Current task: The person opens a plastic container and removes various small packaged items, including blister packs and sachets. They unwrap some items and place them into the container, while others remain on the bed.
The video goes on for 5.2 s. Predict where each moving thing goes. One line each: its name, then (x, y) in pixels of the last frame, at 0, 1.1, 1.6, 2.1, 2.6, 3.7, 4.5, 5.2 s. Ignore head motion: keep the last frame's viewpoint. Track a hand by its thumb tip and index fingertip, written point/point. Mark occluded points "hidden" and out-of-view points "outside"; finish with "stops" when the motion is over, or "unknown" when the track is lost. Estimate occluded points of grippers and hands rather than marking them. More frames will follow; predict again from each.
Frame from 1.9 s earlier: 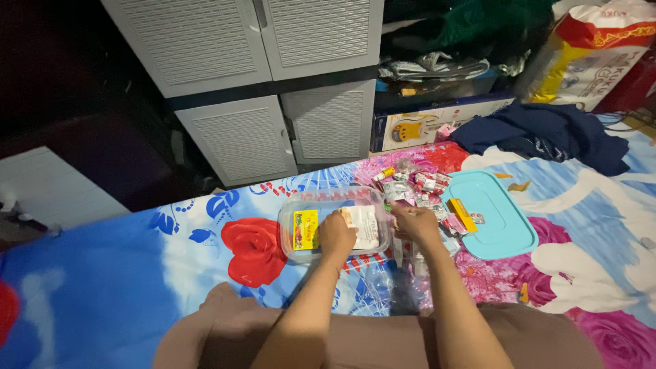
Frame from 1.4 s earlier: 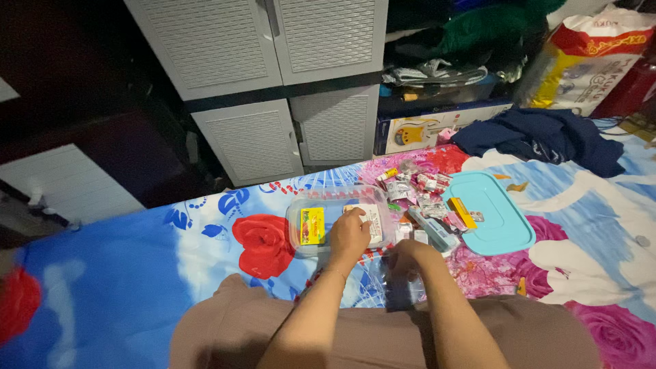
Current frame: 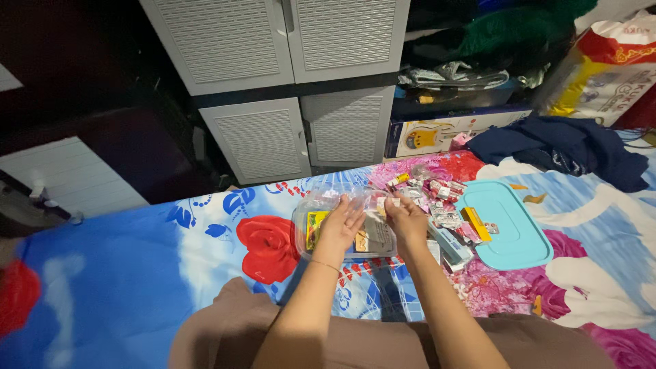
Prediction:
clear plastic bag with small packets: (367, 206) (370, 203) (376, 193) (381, 195) (381, 199) (389, 205) (381, 208) (383, 210)
left hand: (343, 198)/(348, 195) (345, 198)/(356, 196) (367, 195)/(377, 196) (359, 194)/(366, 186) (368, 197)/(384, 205) (365, 199)/(373, 201) (373, 213)/(373, 206) (368, 207)/(372, 207)
right hand: (389, 201)/(390, 196) (392, 204)/(394, 202) (404, 201)/(405, 198) (406, 205)/(403, 204) (399, 205)/(395, 203) (404, 202)/(398, 199) (391, 210)/(387, 208) (390, 210)/(389, 207)

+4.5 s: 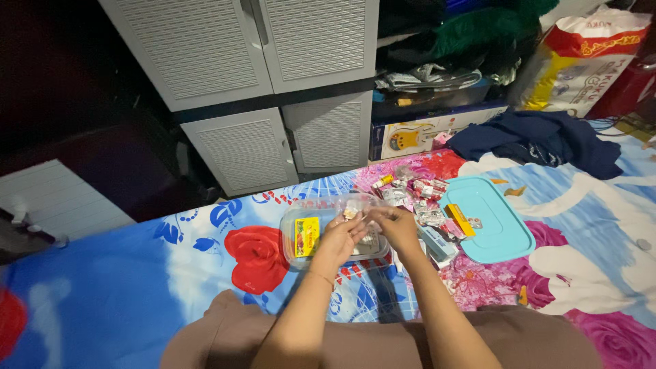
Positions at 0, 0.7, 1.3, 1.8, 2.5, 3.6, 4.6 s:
clear plastic bag with small packets: (359, 213) (360, 215) (365, 215) (395, 271) stops
long blue and white box: (436, 246) (436, 246) (436, 246) (436, 246) (424, 234) (340, 193) (339, 219)
left hand: (357, 218)/(357, 211) (351, 213)/(355, 212) (356, 226)/(352, 212) (372, 242)/(364, 225) (414, 269)/(409, 228) (337, 189)/(343, 185) (339, 232)/(333, 233)
right hand: (373, 214)/(370, 212) (373, 214)/(372, 211) (385, 206)/(386, 204) (416, 259)/(403, 251) (430, 232)/(434, 229) (352, 213)/(351, 205) (342, 240)/(345, 227)

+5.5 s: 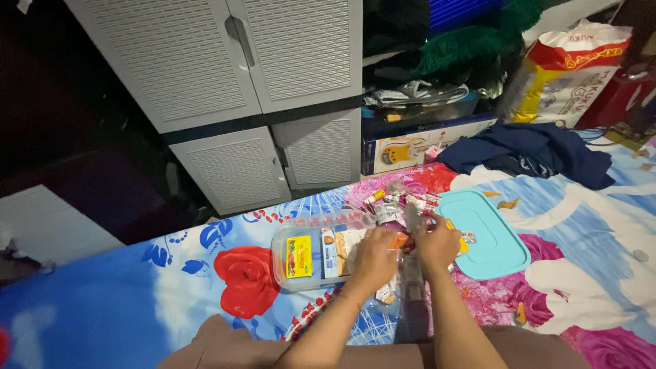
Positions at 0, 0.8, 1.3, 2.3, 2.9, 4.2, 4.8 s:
silver foil pill strips: (414, 218) (340, 243) (340, 239) (337, 229) (336, 229) (368, 256) (365, 256)
left hand: (397, 246)/(394, 230) (341, 229)/(342, 225) (341, 228)/(342, 225) (343, 224)/(348, 224) (340, 220)/(344, 222) (376, 249)/(372, 248) (371, 249)/(368, 251)
right hand: (422, 229)/(432, 216) (351, 228)/(347, 224) (351, 230)/(349, 226) (354, 225)/(353, 218) (351, 224)/(351, 218) (398, 260)/(398, 252) (398, 262)/(401, 259)

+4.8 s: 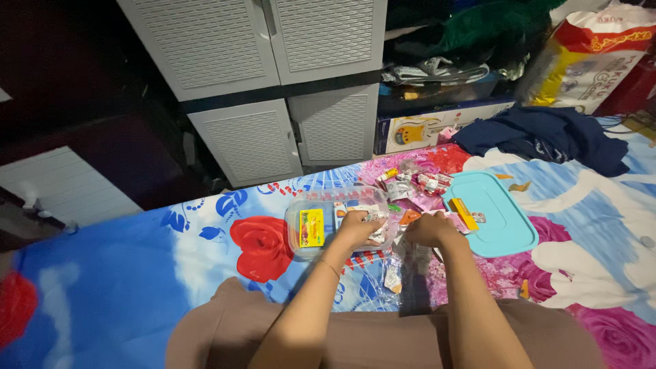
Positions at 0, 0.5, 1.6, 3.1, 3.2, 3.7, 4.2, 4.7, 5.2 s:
clear plastic bag with small packets: (394, 275) (392, 281) (399, 229) (372, 243) stops
silver foil pill strips: (377, 227) (370, 220) (388, 207) (367, 199) (365, 201) (366, 207) (361, 207) (360, 191) (360, 197)
left hand: (383, 221)/(380, 223) (365, 203)/(373, 208) (383, 207)/(386, 210) (364, 189)/(368, 190) (364, 187)/(368, 190) (366, 191)/(369, 190) (365, 189)/(368, 192) (364, 186)/(369, 189) (359, 180)/(363, 184)
right hand: (409, 234)/(411, 232) (401, 266)/(410, 245) (402, 190)/(405, 196) (383, 189)/(380, 188) (380, 192)/(377, 191) (373, 195)/(372, 192) (366, 193)/(367, 197) (373, 189)/(373, 183) (369, 189)/(370, 183)

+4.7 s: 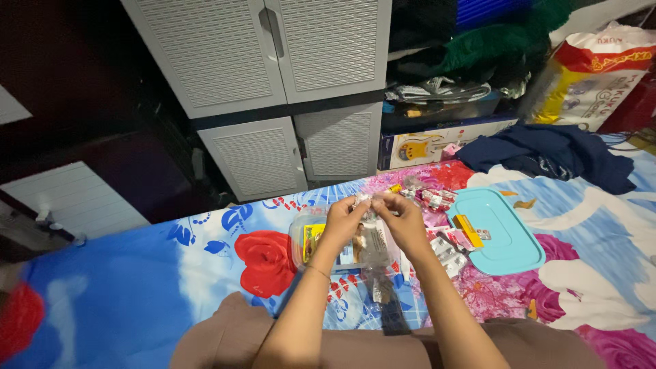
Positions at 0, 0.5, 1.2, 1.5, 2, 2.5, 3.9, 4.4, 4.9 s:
clear plastic bag with small packets: (377, 256) (376, 258) (378, 259) (376, 259) (380, 258) (379, 257) (392, 263) (392, 265) (392, 268)
silver foil pill strips: (364, 206) (363, 212) (370, 209) (365, 194) (366, 198) (351, 203) (377, 241) stops
left hand: (368, 202)/(372, 204) (362, 195)/(367, 199) (367, 197)/(371, 199) (372, 201)/(373, 209) (367, 202)/(372, 202) (359, 202)/(359, 204) (376, 253)/(373, 252) stops
right hand: (377, 205)/(376, 199) (372, 204)/(373, 199) (383, 204)/(381, 198) (379, 205)/(379, 200) (379, 203)/(379, 199) (384, 199)/(382, 197) (390, 229)/(387, 229) (390, 236)/(383, 239) (388, 234)/(385, 243)

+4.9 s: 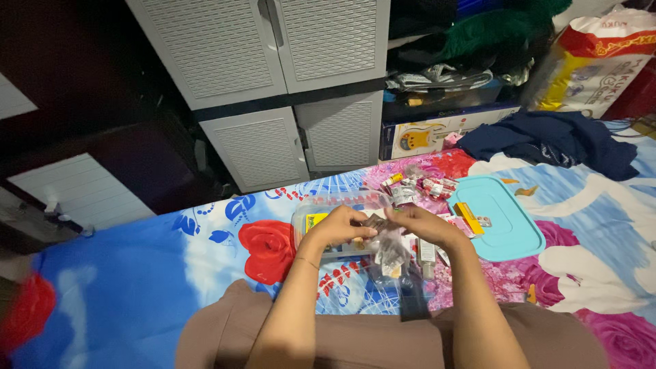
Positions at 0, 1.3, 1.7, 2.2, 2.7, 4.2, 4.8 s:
clear plastic bag with small packets: (391, 254) (387, 284) stops
silver foil pill strips: (375, 222) (373, 220) (375, 220) (374, 216) (350, 216) hidden hidden
pink and white sachet strip: (434, 206) (434, 206) (434, 206) (434, 206) (434, 206) (401, 181) (351, 189)
left hand: (372, 235)/(369, 235) (360, 215)/(356, 217) (361, 236)/(347, 218) (371, 238)/(363, 230) (322, 213)/(321, 208) (384, 197)/(387, 187) (350, 181)/(352, 180)
right hand: (387, 219)/(384, 229) (382, 207)/(382, 203) (386, 209)/(388, 202) (381, 208)/(385, 200) (354, 207)/(356, 201) (410, 187)/(410, 182) (363, 201)/(366, 206)

